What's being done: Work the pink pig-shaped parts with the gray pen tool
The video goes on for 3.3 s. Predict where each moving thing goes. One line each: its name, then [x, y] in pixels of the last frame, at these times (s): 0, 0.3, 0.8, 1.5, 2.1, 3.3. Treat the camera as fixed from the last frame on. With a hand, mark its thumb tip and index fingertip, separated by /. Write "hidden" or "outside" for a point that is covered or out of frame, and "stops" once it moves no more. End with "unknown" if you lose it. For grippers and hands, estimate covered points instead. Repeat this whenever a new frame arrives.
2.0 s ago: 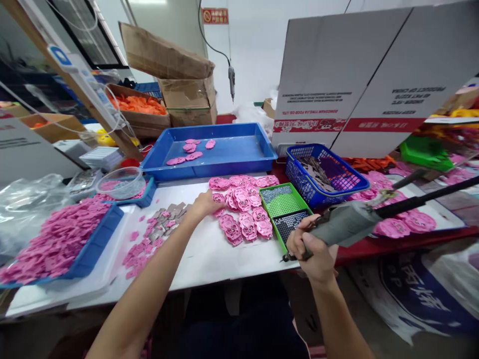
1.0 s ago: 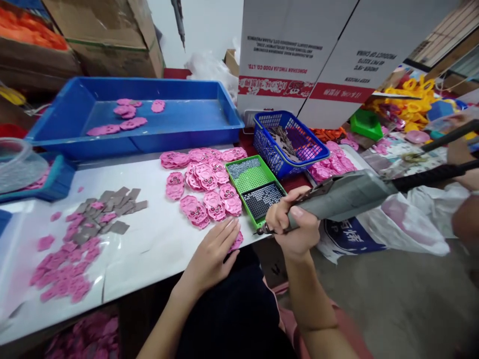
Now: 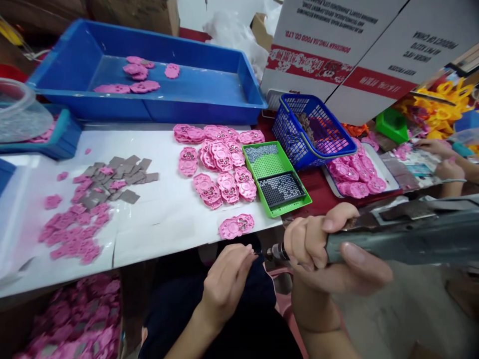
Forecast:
gray electric screwdriver: [397, 237] [387, 243] [351, 249] [352, 242] [385, 234] [324, 198]
small gray plate: hidden hidden hidden [129, 193] [158, 202] [241, 224]
left hand: [250, 257]/[255, 247] [249, 264]/[256, 255] [249, 261]/[254, 251] [157, 198]/[152, 189] [167, 209]/[171, 203] [243, 233]/[251, 224]
right hand: [349, 240]/[340, 234] [349, 241]/[337, 238] [338, 245]/[321, 236] [328, 233]/[317, 223] [330, 222]/[326, 218] [278, 199]/[281, 197]

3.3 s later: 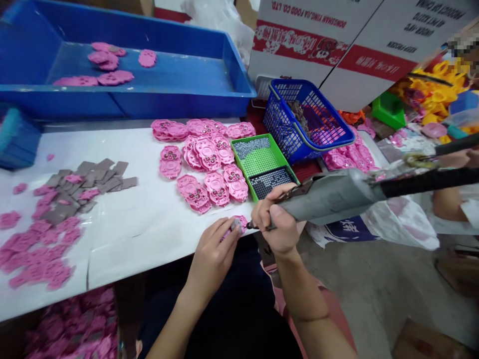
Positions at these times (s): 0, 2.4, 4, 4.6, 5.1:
gray electric screwdriver: [322, 199] hidden hidden [296, 195] [363, 141]
left hand: [236, 235]/[243, 226] [239, 232]/[244, 221] [240, 232]/[238, 214] [241, 230]/[238, 212] [226, 242]/[248, 228]

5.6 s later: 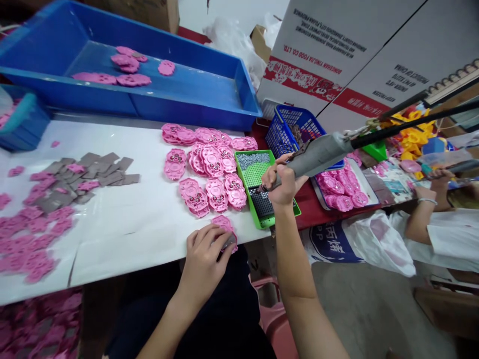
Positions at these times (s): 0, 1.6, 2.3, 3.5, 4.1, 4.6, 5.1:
gray electric screwdriver: [314, 158] [294, 205] [311, 157] [367, 184] [388, 213] [392, 215] [375, 217]
pink pig-shaped part: [224, 231] [223, 231] [233, 235] [241, 232] [239, 233] stops
left hand: [231, 241]/[233, 235] [230, 243]/[234, 241] [229, 248]/[234, 242] [249, 222]/[249, 211] [255, 222]/[253, 225] [254, 227]/[252, 226] [247, 235]/[248, 227]
right hand: [280, 161]/[281, 161] [255, 222]/[255, 210] [276, 162]/[279, 156] [309, 181]/[307, 175] [321, 208]/[316, 201] [330, 214]/[316, 204] [309, 214]/[306, 208]

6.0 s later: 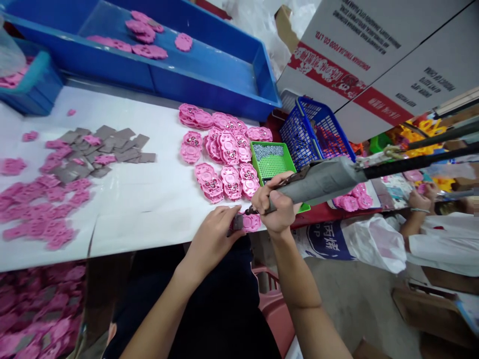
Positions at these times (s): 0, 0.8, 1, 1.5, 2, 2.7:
gray electric screwdriver: [318, 182] [419, 219] [395, 214] [394, 225] [402, 233] [437, 254]
pink pig-shaped part: [246, 222] [225, 224] [186, 143] [178, 27] stops
small gray plate: [237, 222] [217, 233] [177, 142] hidden hidden hidden
pink pig-shaped part: [195, 115] [195, 115] [195, 115] [205, 115] [205, 114] [203, 229]
left hand: [241, 229]/[243, 206] [225, 233]/[225, 222] [194, 145]/[184, 139] [200, 122]/[201, 111] [205, 131]/[210, 114] [199, 241]/[219, 217]
right hand: [271, 187]/[273, 184] [356, 207]/[359, 198] [344, 207]/[345, 202] [342, 220]/[338, 211] [349, 224]/[343, 216] [362, 239]/[347, 230]

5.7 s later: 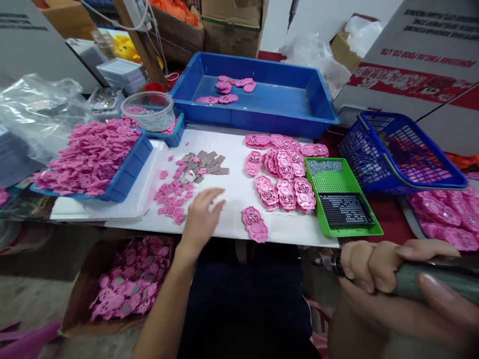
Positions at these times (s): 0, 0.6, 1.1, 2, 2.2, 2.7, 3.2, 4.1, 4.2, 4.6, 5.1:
gray electric screwdriver: hidden [466, 288] [456, 281] [471, 268] [439, 237] [390, 224] [390, 231] [368, 232] [366, 232] outside [435, 183]
pink pig-shaped part: [254, 224] [254, 224] [254, 224] [263, 234] [263, 235] [273, 247] [274, 248] [273, 248] [273, 248] [271, 250] [277, 238]
small gray plate: hidden [219, 188] [233, 216] [262, 223] [262, 224] [272, 233] [272, 237] [271, 237] [270, 237] [273, 240] [278, 238]
left hand: [227, 199]/[229, 191] [226, 192]/[226, 188] [233, 220]/[230, 203] [258, 227]/[266, 222] [258, 228]/[267, 224] [270, 242]/[281, 236] [269, 244]/[280, 236] [267, 245]/[281, 235] [266, 244]/[281, 235] [260, 247]/[282, 236] [283, 246]/[288, 235]

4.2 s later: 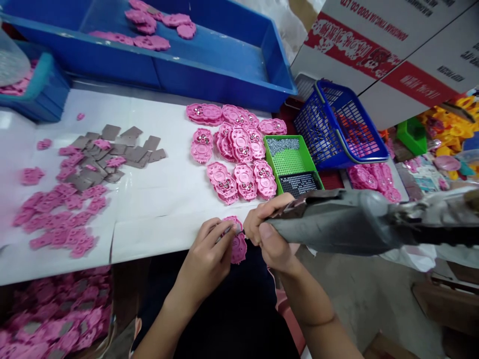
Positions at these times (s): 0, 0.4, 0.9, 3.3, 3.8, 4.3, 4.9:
gray electric screwdriver: [333, 223] [462, 233] [389, 155] [310, 187] [406, 163] [381, 150] [380, 147]
pink pig-shaped part: [236, 240] [235, 242] [242, 229] [249, 223] stops
small gray plate: [232, 229] [236, 231] [241, 228] [247, 224] stops
left hand: [228, 238]/[244, 226] [222, 242]/[245, 226] [246, 235]/[251, 223] [251, 226]/[252, 218] [251, 231]/[256, 222] stops
right hand: [253, 221]/[256, 214] [357, 211]/[352, 204] [342, 152]/[340, 153] [257, 202]/[266, 194] [354, 158]/[352, 158] [335, 149]/[333, 151] [337, 146]/[336, 148]

